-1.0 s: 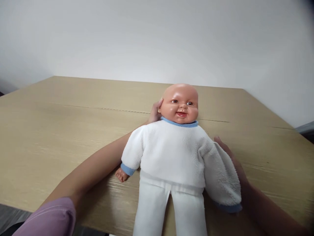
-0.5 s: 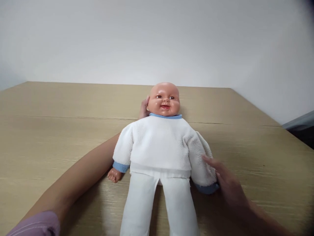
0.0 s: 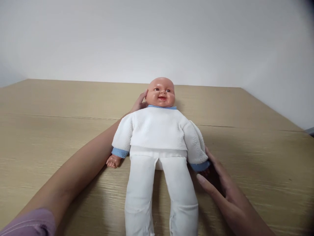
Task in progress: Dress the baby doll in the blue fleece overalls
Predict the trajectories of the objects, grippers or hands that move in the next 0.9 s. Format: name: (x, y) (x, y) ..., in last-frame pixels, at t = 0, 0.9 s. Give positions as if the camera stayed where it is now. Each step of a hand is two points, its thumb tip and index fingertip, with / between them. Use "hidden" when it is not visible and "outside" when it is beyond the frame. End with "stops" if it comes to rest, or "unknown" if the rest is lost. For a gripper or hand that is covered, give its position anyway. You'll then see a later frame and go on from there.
left hand: (148, 88)/(161, 96) (154, 93)/(164, 100)

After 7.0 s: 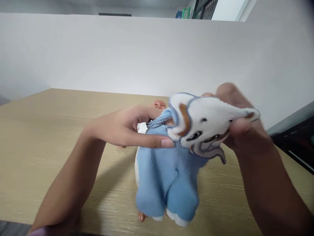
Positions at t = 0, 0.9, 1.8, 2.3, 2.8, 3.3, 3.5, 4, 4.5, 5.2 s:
blue fleece overalls: (177, 154) (170, 161) (171, 157) (174, 152) (168, 191) (161, 194) (159, 184) (161, 189) (158, 202) (156, 193)
left hand: (174, 148)/(171, 142) (152, 156)/(156, 138) (160, 148)/(163, 136) (151, 165)/(164, 142) (159, 199)/(156, 201) (149, 187)/(148, 185) (149, 171)/(150, 169) (144, 176)/(147, 158) (140, 193)/(142, 187) (138, 181)/(137, 171)
right hand: (227, 132)/(216, 115) (182, 162)/(161, 132) (186, 169)/(158, 143) unknown

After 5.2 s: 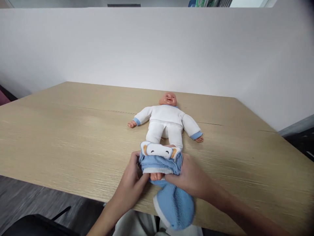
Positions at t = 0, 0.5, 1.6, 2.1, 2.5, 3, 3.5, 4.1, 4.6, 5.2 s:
blue fleece overalls: (166, 177) (165, 162) (172, 163) (173, 163) (173, 163) (172, 158) (172, 152) stops
left hand: (150, 166)/(148, 158) (148, 152)/(150, 142) (172, 162)/(175, 155) (177, 158)/(178, 160) (174, 156)/(175, 158) (160, 167)/(170, 161) (171, 151)/(170, 153) (168, 157)/(168, 150) (173, 167)/(191, 158) (173, 167)/(181, 162)

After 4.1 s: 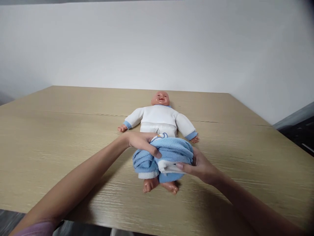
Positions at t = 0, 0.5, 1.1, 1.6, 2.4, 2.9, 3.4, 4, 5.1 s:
baby doll in white top: (158, 124) (158, 124) (158, 124) (158, 124) (158, 124) (158, 125) (159, 125) (158, 125) (159, 132)
blue fleece overalls: (164, 157) (165, 161) (165, 160) (163, 158) (166, 179) (169, 183) (169, 177) (166, 163) (161, 153)
left hand: (159, 164)/(160, 155) (164, 177)/(186, 163) (164, 176)/(174, 168) (168, 161)/(171, 157) (159, 182)/(167, 156) (162, 184)/(170, 156) (167, 179)/(173, 156) (165, 173)/(162, 158) (143, 138)/(146, 137)
right hand: (175, 165)/(168, 150) (177, 179)/(167, 165) (181, 182)/(167, 157) (178, 157)/(170, 149) (175, 190)/(181, 181) (180, 196)/(182, 183) unknown

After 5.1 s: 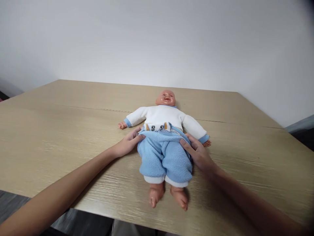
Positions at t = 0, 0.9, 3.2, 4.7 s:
blue fleece overalls: (165, 151) (161, 140) (158, 145) (161, 147)
left hand: (147, 135)/(150, 134) (150, 119)/(146, 123) (145, 118)/(144, 122) (142, 116)/(141, 118)

